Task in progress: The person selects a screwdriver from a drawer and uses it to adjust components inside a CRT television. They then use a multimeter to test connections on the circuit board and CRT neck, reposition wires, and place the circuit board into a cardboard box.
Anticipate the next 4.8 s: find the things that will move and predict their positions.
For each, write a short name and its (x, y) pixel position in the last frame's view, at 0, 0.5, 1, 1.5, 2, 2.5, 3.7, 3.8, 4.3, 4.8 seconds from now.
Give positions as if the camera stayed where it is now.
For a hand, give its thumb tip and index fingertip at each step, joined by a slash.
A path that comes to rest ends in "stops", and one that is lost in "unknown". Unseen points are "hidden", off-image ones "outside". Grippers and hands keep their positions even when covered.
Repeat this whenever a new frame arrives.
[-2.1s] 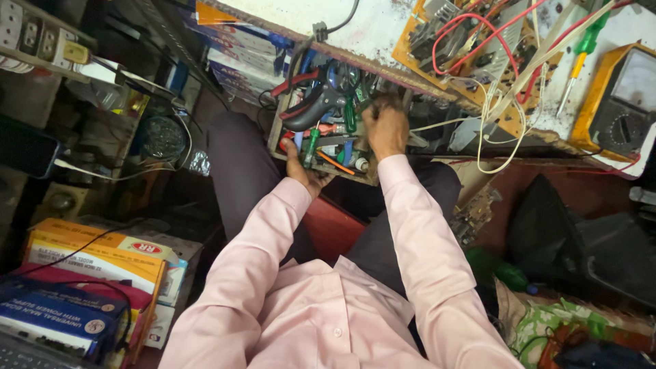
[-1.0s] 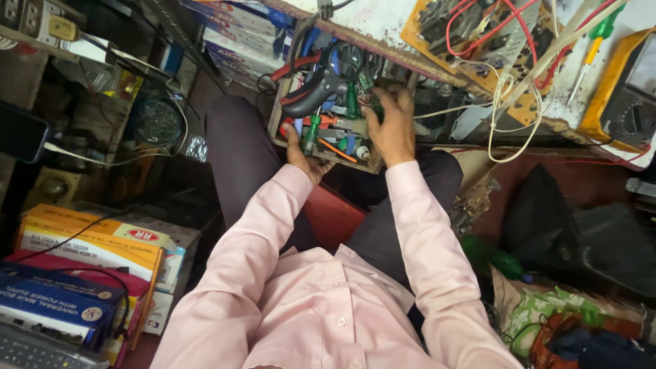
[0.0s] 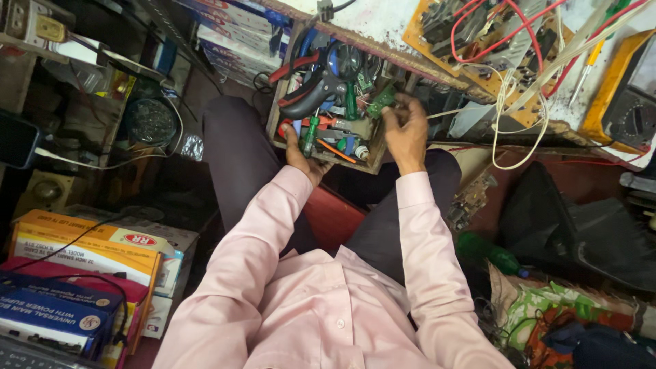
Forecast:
wooden tool drawer: (336, 105) (337, 105) (338, 105) (338, 104) (341, 100) (341, 103) (343, 104) (343, 103) (342, 96) (343, 93)
small green circuit board: (381, 101) (380, 105) (380, 111) (380, 116) (385, 117) (386, 109) (393, 117) (392, 118) (385, 115) (391, 115)
black glue gun: (315, 90) (315, 90) (315, 90) (315, 90) (315, 90) (315, 90) (372, 114) (367, 116) (346, 108) (346, 108)
short green-handled screwdriver: (311, 134) (311, 134) (311, 134) (311, 134) (311, 134) (311, 134) hidden hidden (366, 136) (358, 140)
right hand: (385, 109)/(397, 97) (373, 116)/(388, 95) (385, 118)/(401, 96) (391, 121)/(392, 115) (396, 123)/(398, 118) (396, 116)/(404, 99) (373, 134)/(381, 114) (370, 133)/(381, 112) (361, 138)/(369, 126) (343, 117)/(344, 107)

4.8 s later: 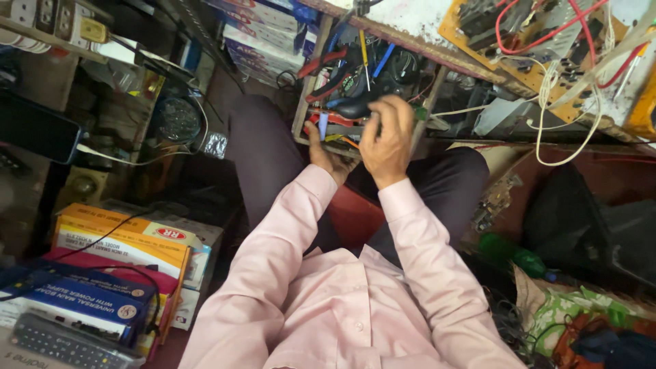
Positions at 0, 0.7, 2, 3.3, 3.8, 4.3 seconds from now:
short green-handled screwdriver: (382, 137) (370, 142) hidden hidden hidden hidden
thin black wire: hidden hidden (479, 167) (481, 217) (456, 177) (646, 193)
left hand: (303, 124)/(343, 122) (305, 122)/(344, 122) (326, 82)/(355, 77) (512, 166)/(530, 174) (465, 199)/(476, 211) (581, 255)/(604, 202)
right hand: (370, 114)/(372, 103) (353, 90)/(352, 94) (475, 189)/(471, 182) (478, 229)/(483, 224) (486, 191)/(487, 180) outside

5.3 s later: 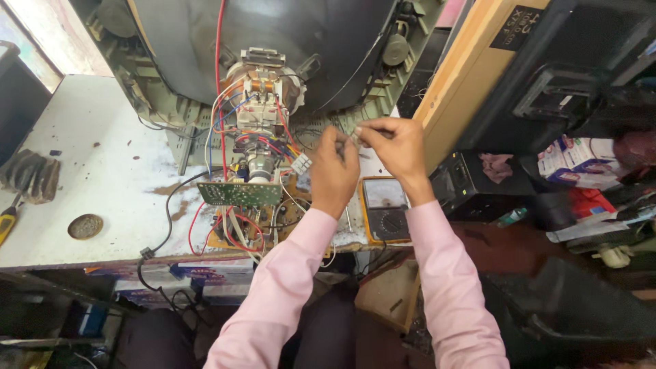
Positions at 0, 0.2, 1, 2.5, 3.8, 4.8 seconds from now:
thin black wire: (348, 137) (340, 120) (340, 98) (328, 106) hidden hidden
green and yellow screwdriver: (344, 197) (344, 197) (344, 197) (344, 197) (326, 172) (406, 220)
left hand: (350, 142)/(345, 144) (339, 124)/(334, 127) (332, 108)/(331, 102) (338, 108)/(337, 95) (337, 194)/(336, 184) (347, 290)/(345, 273)
right hand: (361, 130)/(360, 124) (353, 114)/(347, 114) (354, 86)/(351, 91) (349, 94)/(349, 97) unknown

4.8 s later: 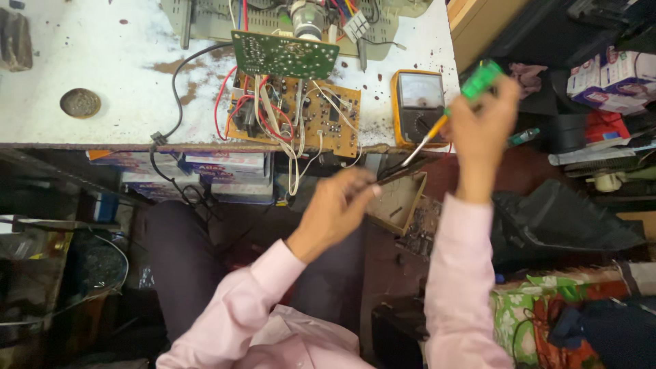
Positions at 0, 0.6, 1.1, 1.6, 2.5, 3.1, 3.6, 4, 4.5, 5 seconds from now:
thin black wire: hidden hidden hidden hidden (379, 12) (379, 12) (379, 12) (368, 11) (390, 6) outside
green and yellow screwdriver: (441, 123) (263, 216) (338, 213) (338, 219) (426, 189) (445, 71) outside (483, 63) (490, 57) outside
left hand: (374, 190)/(372, 174) (230, 214)/(254, 225) (295, 237)/(312, 204) (293, 236)/(316, 209) (384, 198)/(399, 177) (353, 259)/(340, 253) (368, 123)/(375, 109) (352, 48)/(362, 24) (386, 53)/(396, 41) outside
right hand: (454, 103)/(474, 79) (301, 253)/(300, 223) (365, 221)/(371, 198) (369, 236)/(367, 216) (438, 223)/(430, 212) (466, 121)/(475, 99) (521, 42)/(523, 28) (509, 110)/(512, 95) (519, 109)/(521, 92) (550, 61)/(551, 40)

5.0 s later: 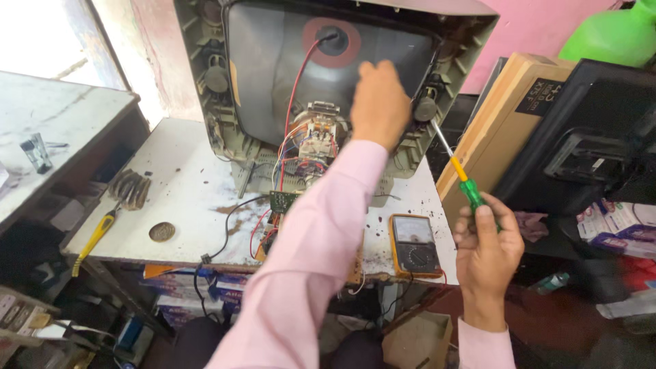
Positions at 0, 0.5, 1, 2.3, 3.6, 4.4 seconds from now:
thin black wire: (355, 122) (336, 63) (330, 69) (337, 64) (346, 66) (346, 65)
green and yellow screwdriver: (459, 169) (396, 84) (376, 81) (368, 83) (365, 75) (364, 74)
left hand: (391, 89)/(390, 80) (336, 76)/(333, 76) (329, 78)/(324, 71) (333, 82)/(333, 80) (339, 85)/(337, 85) (341, 85)/(339, 81)
right hand: (484, 208)/(483, 195) (426, 108)/(427, 104) (408, 97)/(407, 109) (398, 106)/(399, 117) (399, 97)/(403, 106) (398, 95)/(401, 104)

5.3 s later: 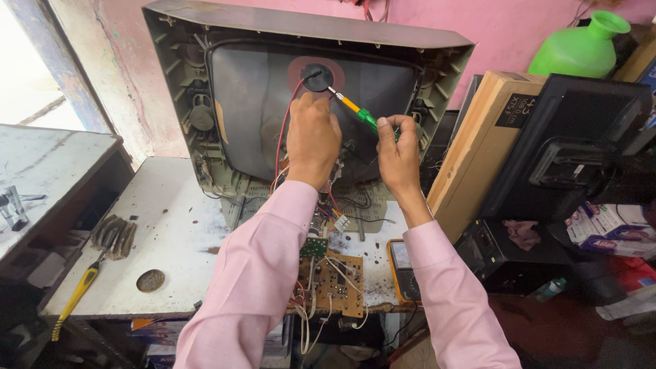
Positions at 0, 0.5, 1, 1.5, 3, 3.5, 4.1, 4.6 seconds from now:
thin black wire: (332, 97) (328, 97) (360, 197) (360, 197) (360, 197) hidden hidden hidden
green and yellow screwdriver: (351, 105) (351, 103) (351, 96) (351, 99) (382, 121) (462, 207) outside hidden
left hand: (329, 115)/(328, 111) (325, 113)/(323, 110) (320, 106)/(323, 65) (317, 72)/(320, 58) (311, 62)/(319, 49) unknown
right hand: (382, 120)/(385, 126) (379, 122)/(381, 125) (380, 104)/(381, 110) (378, 108)/(376, 110) (409, 148)/(402, 144) (475, 254)/(463, 237) outside (261, 293)/(264, 281)

